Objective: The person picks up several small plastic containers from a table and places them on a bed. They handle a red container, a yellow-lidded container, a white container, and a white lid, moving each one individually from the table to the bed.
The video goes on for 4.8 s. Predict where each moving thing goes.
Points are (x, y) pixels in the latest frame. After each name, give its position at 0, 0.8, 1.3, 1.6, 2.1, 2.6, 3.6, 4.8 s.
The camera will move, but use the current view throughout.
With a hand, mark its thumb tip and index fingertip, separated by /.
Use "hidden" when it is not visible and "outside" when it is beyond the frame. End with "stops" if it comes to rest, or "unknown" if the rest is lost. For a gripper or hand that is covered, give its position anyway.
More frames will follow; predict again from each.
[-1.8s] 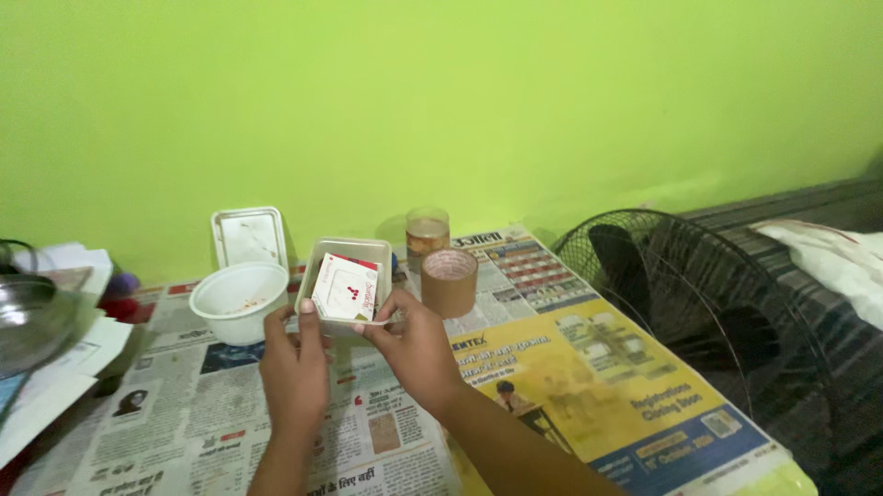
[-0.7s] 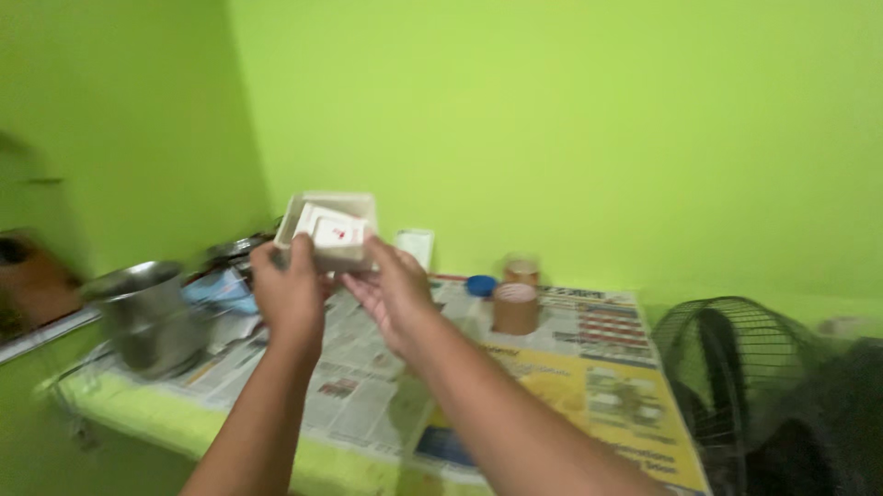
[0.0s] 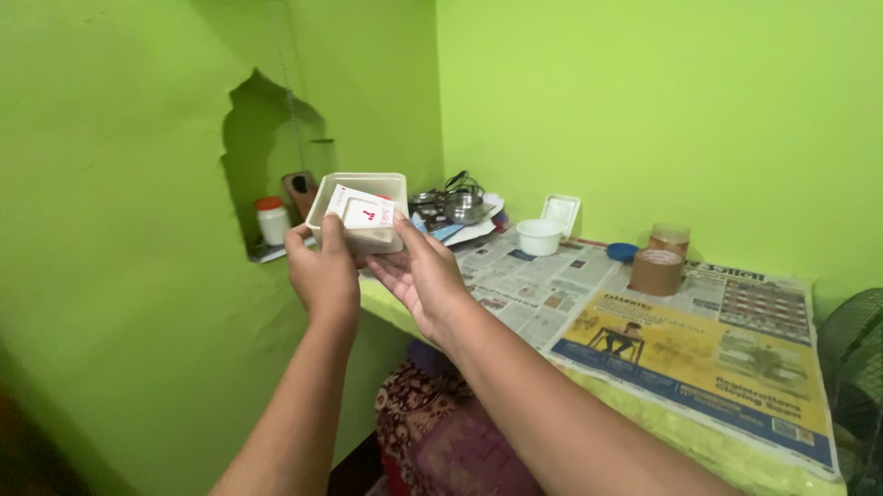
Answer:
white rectangular container with cards inside: (359, 212) (209, 269) (19, 443) outside hidden hidden hidden hidden
left hand: (330, 214)/(314, 224) (164, 288)/(147, 303) outside outside unknown
right hand: (401, 218)/(386, 226) (276, 271)/(257, 286) (149, 404)/(109, 430) outside unknown

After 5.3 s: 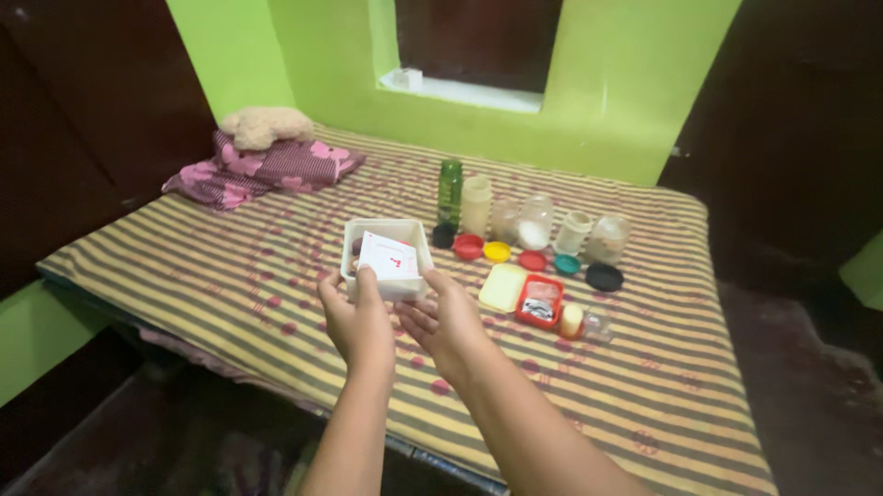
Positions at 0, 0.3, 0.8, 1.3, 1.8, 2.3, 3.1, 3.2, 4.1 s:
white rectangular container with cards inside: (386, 256) (381, 253) (357, 195) (344, 168) (353, 150) (370, 128) (412, 124) (417, 122) (441, 123)
left hand: (364, 267)/(349, 271) (358, 259)/(349, 266) (338, 200)/(330, 209) (328, 168)/(317, 180) (336, 147)/(329, 158) (354, 124)/(350, 133) (400, 119)/(396, 125) (404, 118)/(402, 125) (427, 117)/(430, 125)
right hand: (430, 271)/(416, 278) (421, 263)/(413, 269) (391, 202)/(387, 206) (376, 175)/(371, 182) (378, 159)/(377, 166) (388, 139)/(391, 147) (423, 132)/(427, 140) (428, 131)/(431, 137) (444, 131)/(452, 134)

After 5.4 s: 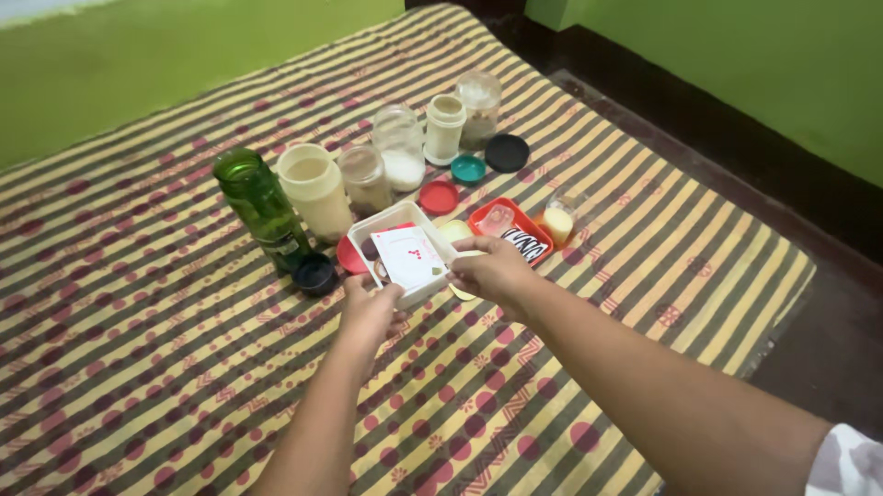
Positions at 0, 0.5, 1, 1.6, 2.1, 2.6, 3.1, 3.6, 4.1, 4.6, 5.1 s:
white rectangular container with cards inside: (403, 254) (414, 280) (412, 310) (411, 314) (417, 315) (418, 320) (410, 300) (418, 319) stops
left hand: (398, 291)/(377, 277) (406, 312)/(386, 292) (404, 344)/(383, 326) (406, 353)/(385, 338) (411, 355)/(392, 341) (415, 355)/(400, 346) (412, 321)/(410, 323) (393, 275)/(393, 277) (340, 71)/(352, 81) unknown
right hand: (453, 264)/(452, 249) (459, 294)/(454, 282) (454, 325)/(448, 317) (463, 343)/(459, 335) (475, 337)/(463, 337) (463, 338)/(464, 332) (462, 319)/(461, 306) (458, 299)/(452, 284) (522, 135)/(500, 118) unknown

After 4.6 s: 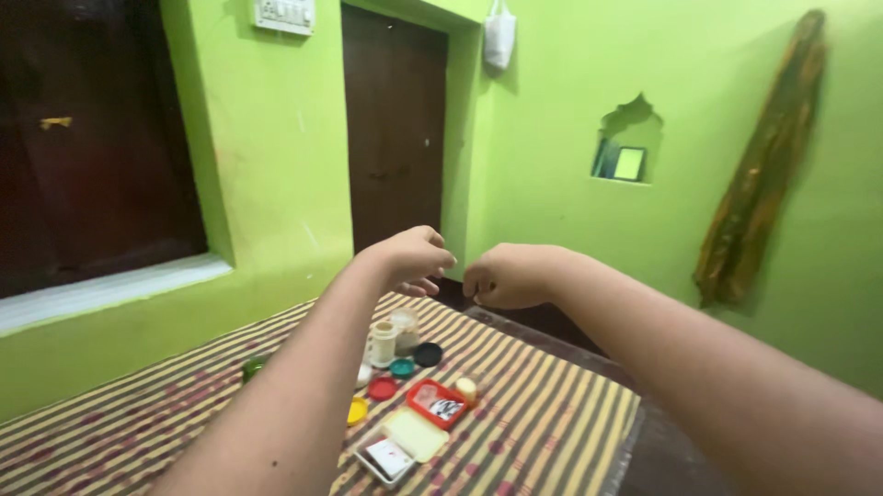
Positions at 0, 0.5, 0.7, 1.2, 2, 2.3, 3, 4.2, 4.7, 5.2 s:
left hand: (450, 263)/(443, 249) (636, 340)/(595, 293) (761, 378)/(700, 316) outside (862, 354)/(839, 322) outside outside outside outside outside
right hand: (480, 300)/(470, 297) (712, 370)/(677, 357) (879, 417)/(824, 399) outside outside outside outside outside outside outside

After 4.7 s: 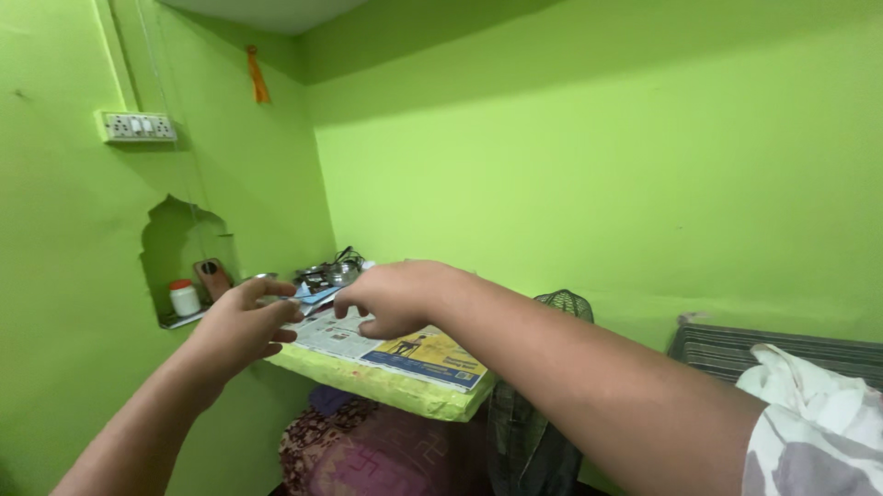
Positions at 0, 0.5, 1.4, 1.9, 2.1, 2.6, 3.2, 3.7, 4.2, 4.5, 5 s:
left hand: (295, 306)/(295, 296) (324, 279)/(320, 272) (367, 254)/(363, 250) (316, 252)/(317, 249) (312, 251)/(314, 249) (334, 246)/(337, 244) (365, 234)/(364, 233) (385, 244)/(387, 242) (387, 253)/(389, 253) (397, 260)/(399, 260) (414, 268)/(418, 271)
right hand: (368, 330)/(344, 316) (397, 289)/(377, 280) (439, 257)/(426, 253) (390, 249)/(381, 243) (378, 249)/(371, 243) (388, 244)/(381, 239) (402, 228)/(396, 223) (412, 240)/(408, 235) (419, 259)/(419, 255) (420, 268)/(423, 266) (426, 274)/(428, 272)

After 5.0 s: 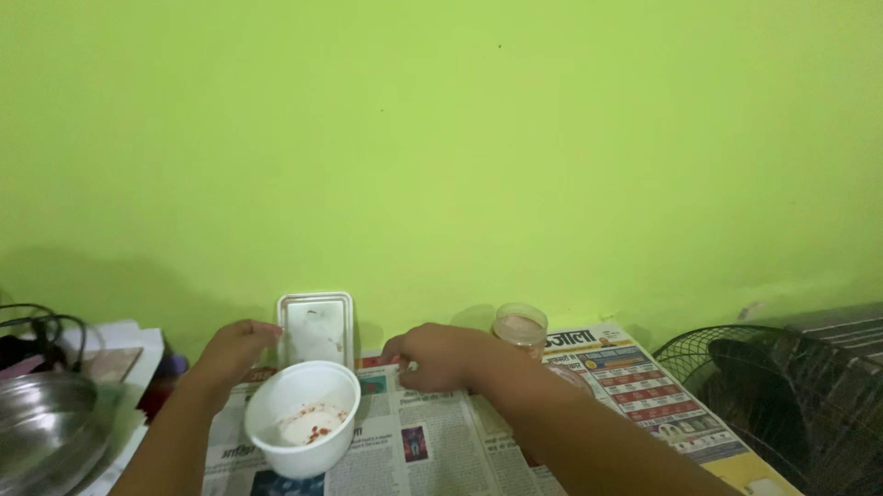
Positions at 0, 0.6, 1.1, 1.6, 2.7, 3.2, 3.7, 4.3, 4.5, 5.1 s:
white rectangular lid: (316, 331) (315, 322) (363, 207) (479, 89) hidden hidden hidden hidden hidden hidden
left hand: (276, 331)/(280, 332) (288, 315)/(300, 312) (309, 200)/(335, 192) (360, 151)/(366, 112) unknown
right hand: (404, 382)/(388, 364) (424, 376)/(410, 360) (415, 241)/(424, 236) (479, 178)/(457, 173) unknown

